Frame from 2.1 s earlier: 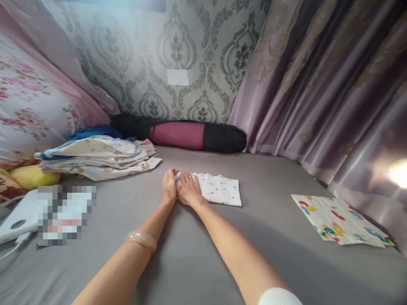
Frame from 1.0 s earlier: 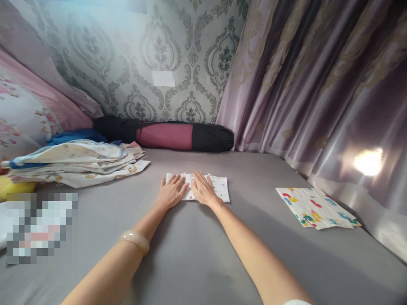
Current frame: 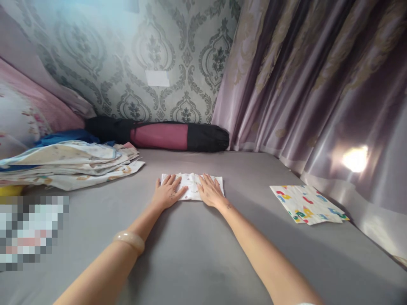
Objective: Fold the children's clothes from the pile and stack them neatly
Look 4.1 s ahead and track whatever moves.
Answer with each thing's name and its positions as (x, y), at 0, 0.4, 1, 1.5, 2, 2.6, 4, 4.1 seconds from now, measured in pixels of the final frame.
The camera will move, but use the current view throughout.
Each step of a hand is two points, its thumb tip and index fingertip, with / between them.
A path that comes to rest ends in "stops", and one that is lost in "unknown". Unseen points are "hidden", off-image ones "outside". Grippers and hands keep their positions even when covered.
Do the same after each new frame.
folded white garment with small prints: (191, 187) (192, 187) (194, 187) (191, 187) (193, 183) (192, 186) (191, 201) (191, 201)
right hand: (199, 185)/(199, 177) (206, 186)/(207, 177) (207, 184)/(206, 179) (211, 179)/(212, 176) (218, 174)/(217, 172) (226, 187)/(216, 183) (193, 200)/(192, 190) (193, 199)/(192, 189)

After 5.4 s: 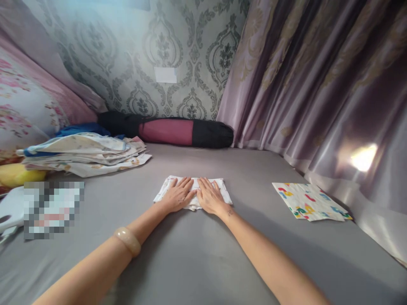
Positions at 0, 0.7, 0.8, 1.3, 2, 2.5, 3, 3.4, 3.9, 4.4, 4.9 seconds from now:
left hand: (195, 192)/(195, 182) (189, 191)/(189, 182) (189, 191)/(189, 182) (188, 191)/(189, 182) (185, 191)/(185, 181) (177, 189)/(178, 180) (176, 189)/(179, 181) (179, 194)/(182, 184) (174, 187)/(177, 180) (165, 181)/(170, 175) (162, 180)/(167, 174)
right hand: (199, 191)/(198, 180) (202, 192)/(201, 181) (201, 192)/(201, 181) (203, 190)/(203, 181) (209, 190)/(209, 181) (217, 188)/(218, 179) (210, 189)/(210, 179) (198, 191)/(200, 181) (189, 187)/(191, 177) (183, 187)/(186, 179) unknown

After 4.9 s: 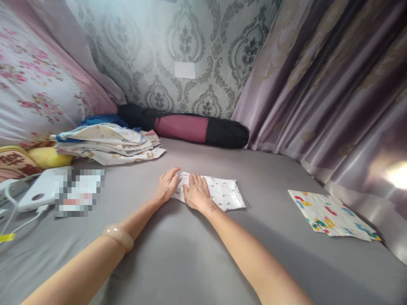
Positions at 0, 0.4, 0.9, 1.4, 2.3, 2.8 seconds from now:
left hand: (177, 176)/(181, 170) (176, 174)/(181, 170) (177, 174)/(179, 170) (204, 189)/(206, 181) (205, 192)/(205, 181) (200, 189)/(203, 180)

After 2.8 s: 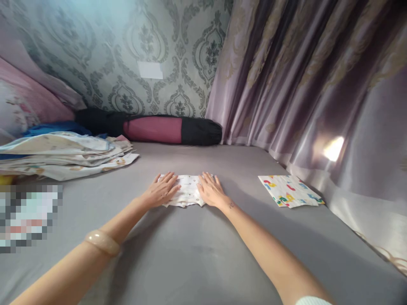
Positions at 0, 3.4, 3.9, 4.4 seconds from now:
folded white garment with small prints: (187, 190) (335, 181) (311, 184) (306, 185)
left hand: (177, 188)/(180, 179) (286, 181)/(278, 185) (277, 186)/(273, 190) (272, 187)/(268, 184)

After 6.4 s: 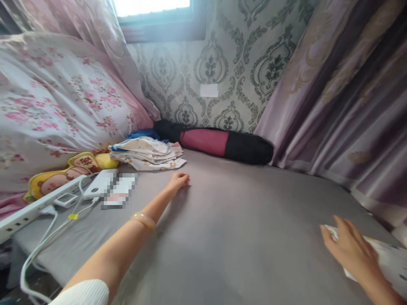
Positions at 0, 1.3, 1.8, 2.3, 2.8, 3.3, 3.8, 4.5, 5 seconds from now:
white baby top with blue trim: (140, 144) (145, 145) (163, 151) (203, 177) (215, 210) (212, 206) (215, 205) (225, 204) (223, 196)
left hand: (192, 177)/(191, 178) (141, 134)/(141, 144) (159, 140)/(156, 144) (192, 155)/(191, 154) (212, 165)/(211, 167) (202, 176)/(197, 176) (205, 188)/(199, 189) (203, 164)/(198, 163) (200, 161)/(198, 157)
right hand: (324, 227)/(334, 212) (248, 234)/(249, 219) (248, 233)/(249, 220) (247, 217)/(242, 209) (228, 188)/(224, 187) (236, 180)/(231, 184) (238, 183)/(237, 180) (274, 181)/(263, 178) (276, 182)/(271, 180)

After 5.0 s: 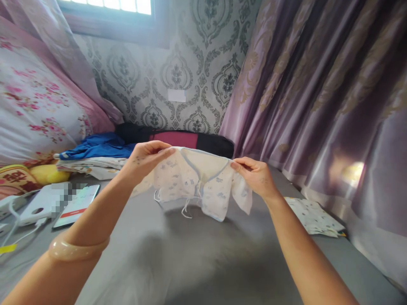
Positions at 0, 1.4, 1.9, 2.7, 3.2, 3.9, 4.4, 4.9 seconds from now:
white baby top with blue trim: (197, 182) (189, 213) (193, 231) (194, 211) (194, 209) stops
left hand: (176, 155)/(174, 153) (151, 158)/(152, 155) (180, 184)/(180, 186) (186, 177)/(183, 179) (179, 177)/(173, 179) (153, 187)/(149, 190) (150, 174)/(149, 175) (154, 197)/(148, 204)
right hand: (232, 164)/(229, 165) (240, 173)/(236, 174) (213, 192)/(214, 195) (211, 182)/(212, 184) (220, 182)/(221, 188) (244, 199)/(244, 200) (245, 190)/(243, 191) (241, 217)/(240, 219)

